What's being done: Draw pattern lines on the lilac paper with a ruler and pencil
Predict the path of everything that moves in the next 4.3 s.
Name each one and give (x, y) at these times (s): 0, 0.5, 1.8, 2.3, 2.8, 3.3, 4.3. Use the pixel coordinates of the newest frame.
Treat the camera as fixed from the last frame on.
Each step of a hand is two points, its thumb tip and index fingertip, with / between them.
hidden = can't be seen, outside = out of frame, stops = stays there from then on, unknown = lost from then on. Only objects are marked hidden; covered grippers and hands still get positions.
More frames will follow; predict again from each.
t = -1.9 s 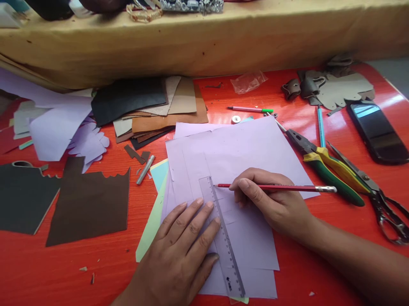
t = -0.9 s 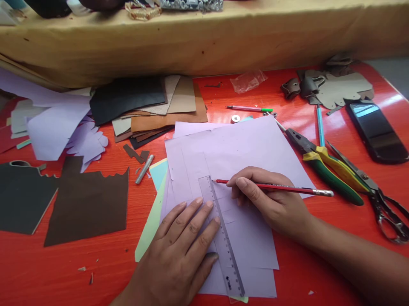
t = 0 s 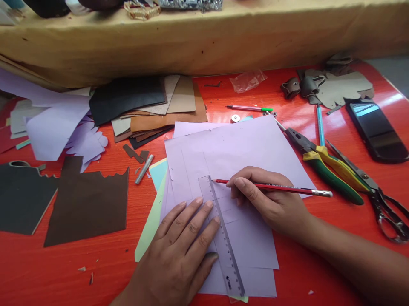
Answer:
clear plastic ruler: (221, 237) (221, 237) (220, 237) (221, 237) (221, 237) (221, 237) (204, 245)

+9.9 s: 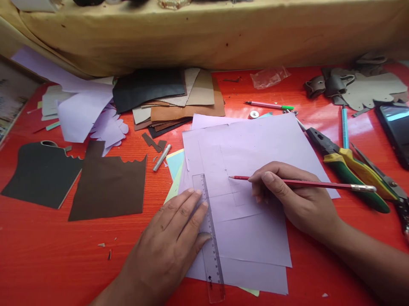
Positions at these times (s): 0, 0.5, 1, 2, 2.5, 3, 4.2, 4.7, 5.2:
red pencil: (302, 183) (302, 183) (301, 183) (302, 183) (301, 184) (302, 180) (264, 180) stops
right hand: (260, 170)/(253, 190) (259, 171)/(252, 191) (260, 169)/(251, 186) (258, 169)/(251, 187) (259, 170)/(251, 187) (261, 166)/(252, 183) (230, 169)/(224, 188) stops

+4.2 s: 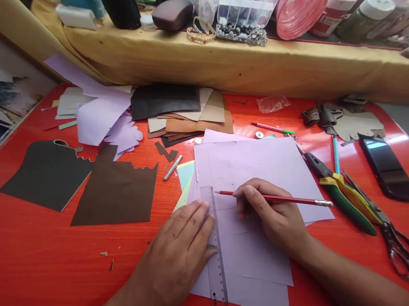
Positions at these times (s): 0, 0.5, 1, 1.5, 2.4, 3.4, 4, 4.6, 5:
right hand: (243, 185)/(235, 202) (240, 187)/(233, 203) (241, 185)/(234, 201) (238, 186)/(231, 200) (235, 187)/(231, 202) (235, 188)/(230, 202) (238, 187)/(234, 203) stops

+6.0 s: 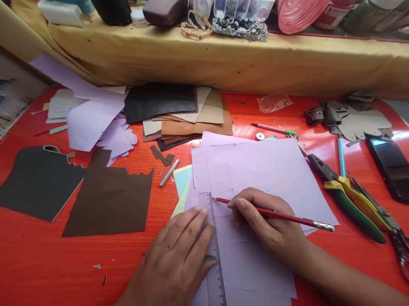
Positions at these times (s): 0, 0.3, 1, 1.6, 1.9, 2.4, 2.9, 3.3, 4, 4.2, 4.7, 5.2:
red pencil: (273, 213) (273, 214) (271, 214) (276, 189) (295, 203) (327, 237) (342, 196) (324, 187) (324, 191) (325, 191) (329, 190) (340, 192)
clear plastic ruler: (211, 249) (212, 250) (212, 256) (242, 277) (241, 243) (245, 241) (252, 235) (256, 235) (249, 218) (244, 210) (249, 208) (249, 204)
stack of lilac paper sheets: (251, 210) (251, 210) (251, 210) (251, 210) (251, 210) (251, 210) (247, 217) (249, 217) (249, 218) (248, 215) stops
left hand: (212, 251)/(214, 224) (212, 252)/(214, 225) (209, 250)/(214, 226) (229, 270)/(228, 244) (223, 254)/(220, 230) (226, 271)/(221, 235) (231, 271)/(233, 240) (234, 273)/(232, 244) (232, 262)/(229, 226) (231, 259)/(224, 219) (229, 256)/(225, 216) (219, 250)/(219, 216)
right hand: (236, 198)/(234, 217) (236, 199)/(233, 218) (236, 199)/(233, 218) (264, 174)/(246, 184) (280, 189)/(254, 197) (304, 224)/(272, 225) (324, 179)/(286, 190) (308, 172)/(279, 185) (302, 176)/(278, 188) (302, 175)/(277, 188) (302, 173)/(279, 185) (305, 172)/(284, 183)

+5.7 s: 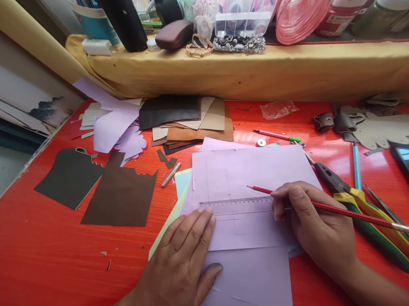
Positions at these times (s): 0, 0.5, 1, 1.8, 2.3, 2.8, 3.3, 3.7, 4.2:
red pencil: (328, 207) (319, 202) (318, 204) (324, 203) (325, 204) (324, 202) stops
right hand: (290, 186)/(272, 198) (283, 183)/(269, 197) (283, 184)/(268, 199) (287, 183)/(272, 200) (284, 183)/(270, 198) (284, 182)/(270, 198) (285, 182)/(271, 197) (284, 182)/(270, 197) (282, 183)/(268, 199)

